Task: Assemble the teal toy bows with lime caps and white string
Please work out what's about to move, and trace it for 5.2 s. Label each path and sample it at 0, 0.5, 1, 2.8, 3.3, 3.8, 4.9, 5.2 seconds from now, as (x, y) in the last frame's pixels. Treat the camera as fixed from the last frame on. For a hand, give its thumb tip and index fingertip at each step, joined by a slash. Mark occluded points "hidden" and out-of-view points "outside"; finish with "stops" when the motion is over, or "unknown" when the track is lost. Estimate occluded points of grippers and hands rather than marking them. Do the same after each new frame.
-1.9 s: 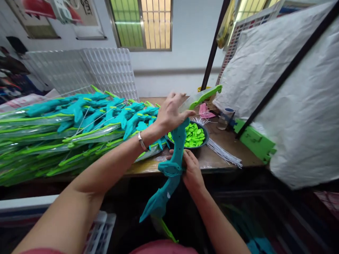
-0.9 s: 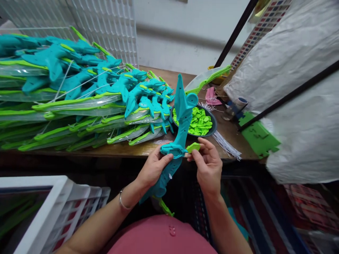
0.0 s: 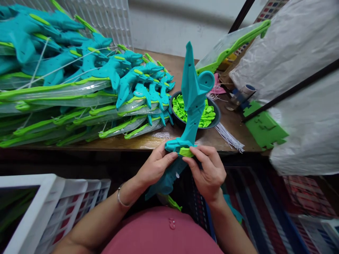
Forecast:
teal and lime toy bow: (180, 147) (180, 148) (181, 152) hidden hidden (163, 141) (170, 154) (173, 156)
left hand: (179, 152)/(180, 142) (184, 154)/(183, 147) (183, 159)/(178, 149) unknown
right hand: (187, 156)/(188, 147) (185, 156)/(181, 150) (183, 158)/(185, 144) (200, 119)/(202, 116) (196, 118)/(198, 113) (196, 118)/(199, 114) (198, 115)/(200, 113) (199, 114)/(200, 110)

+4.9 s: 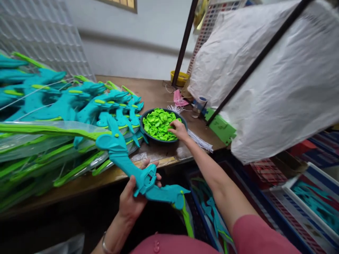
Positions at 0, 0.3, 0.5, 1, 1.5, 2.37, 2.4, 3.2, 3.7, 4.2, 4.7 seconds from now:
teal and lime toy bow: (146, 179) (149, 180) (149, 182) (152, 184) (154, 188) (153, 196) (154, 196) (161, 197) (157, 205) (163, 210) (163, 239)
small lime cap: hidden hidden hidden (159, 182) (157, 194) (157, 198) (157, 198) (162, 203) (156, 213) (162, 218) hidden
white string: hidden hidden hidden hidden hidden hidden hidden hidden hidden (162, 194) (171, 181)
left hand: (135, 173)/(149, 162) (144, 179)/(154, 167) (143, 178)/(152, 167) (150, 190)/(152, 172) (153, 195)/(154, 176) (159, 201)/(154, 187) (159, 201)/(154, 187) (156, 194)/(156, 186) (156, 190)/(153, 190) (161, 200)/(163, 190) (163, 228)/(164, 228)
right hand: (169, 130)/(169, 128) (169, 129)/(169, 125) (171, 126)/(172, 124) (160, 182)/(160, 177) (160, 191)/(160, 190) (156, 199)/(157, 183) (156, 199)/(156, 184) (193, 142)/(192, 143) (195, 141)/(193, 143) (174, 208)/(175, 210) (181, 146)/(178, 145)

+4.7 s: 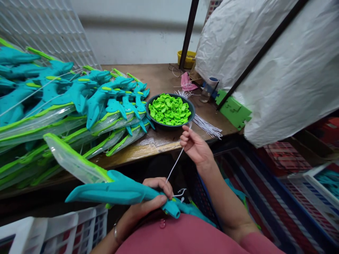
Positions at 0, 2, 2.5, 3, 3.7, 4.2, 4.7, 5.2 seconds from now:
teal and lime toy bow: (168, 206) hidden hidden hidden (161, 195) (155, 198) (110, 205) (105, 205)
white string: (177, 161) (178, 163) (179, 164) (176, 167) (188, 166) (198, 165) (97, 206) (102, 200)
right hand: (186, 128)/(184, 127) (184, 164)/(182, 167) (181, 164)/(179, 168) (180, 165)/(177, 167) unknown

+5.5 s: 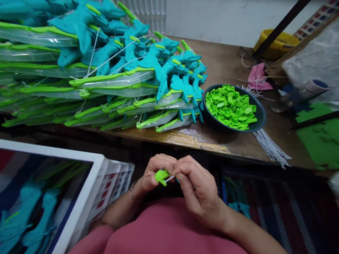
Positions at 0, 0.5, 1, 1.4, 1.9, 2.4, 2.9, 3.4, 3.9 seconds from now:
teal and lime toy bow: (169, 182) (168, 178) (194, 192) (212, 198) (201, 200) (204, 199) (198, 195) (194, 193) (198, 192)
white string: (170, 179) (163, 180) (238, 188) (220, 162) (190, 163) (188, 164) (189, 168) (185, 162) (190, 159)
left hand: (157, 182)/(170, 185) (160, 171)/(172, 178) (181, 162)/(182, 174) (179, 157)/(188, 148) (186, 163)/(189, 167) (182, 164)/(184, 170) (185, 156)/(182, 169) (183, 154)/(181, 164) (184, 153)/(181, 164)
right hand: (179, 174)/(173, 182) (177, 177)/(164, 177) (185, 163)/(179, 157) (259, 174)/(267, 173) (193, 171)/(191, 177) (184, 164)/(191, 170) (191, 163)/(188, 165) (190, 161)/(183, 158) (200, 161)/(193, 158)

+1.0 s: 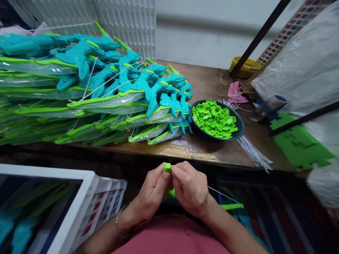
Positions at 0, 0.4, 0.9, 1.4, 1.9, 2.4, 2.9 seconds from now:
teal and lime toy bow: (183, 201) (198, 205) (187, 207) (190, 206) (185, 203) (182, 201) (186, 200)
white string: (217, 192) (198, 169) (176, 172) (175, 173) (176, 177) (173, 172) (177, 169)
left hand: (169, 173)/(171, 184) (167, 168)/(175, 158) (173, 172)/(176, 176) (170, 174)/(172, 180) (172, 167)/(170, 179) (171, 164)/(169, 175) (171, 163)/(170, 174)
right hand: (173, 173)/(166, 168) (228, 176)/(228, 174) (179, 179)/(177, 185) (172, 173)/(178, 179) (177, 172)/(174, 174) (178, 170)/(170, 168) (186, 170)/(179, 168)

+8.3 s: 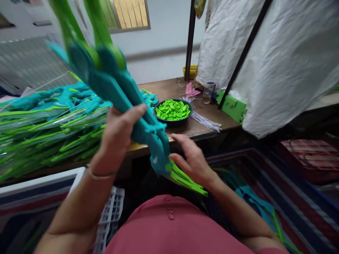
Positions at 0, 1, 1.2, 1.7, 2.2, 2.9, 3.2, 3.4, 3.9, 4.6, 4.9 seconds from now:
teal and lime toy bow: (148, 133) (91, 133) (133, 131) (150, 135) (153, 136) (158, 133) (158, 132) (159, 131) (159, 134) (161, 141) (161, 144)
teal and lime toy bow: (160, 132) (149, 186) (158, 178) (143, 147) stops
small lime cap: hidden hidden hidden hidden hidden (169, 116) (165, 131) (162, 134) (160, 138) (162, 144) (162, 146)
left hand: (140, 107)/(137, 104) (61, 117)/(77, 117) (112, 124)/(121, 126) (143, 130)/(147, 130) (148, 131)/(151, 133) (154, 124)/(157, 128) (153, 120)/(157, 124) (156, 121)/(159, 124) (157, 125)/(160, 127) (161, 144)/(161, 133) (160, 149)/(160, 137)
right hand: (173, 154)/(171, 138) (158, 187)/(161, 185) (165, 185)/(166, 179) (170, 136)/(171, 141) (178, 116)/(178, 115) (169, 114)/(168, 114) (167, 131)/(165, 130) (165, 132)/(160, 134) (163, 136)/(161, 135) (163, 145)/(166, 133) (162, 146)/(164, 136)

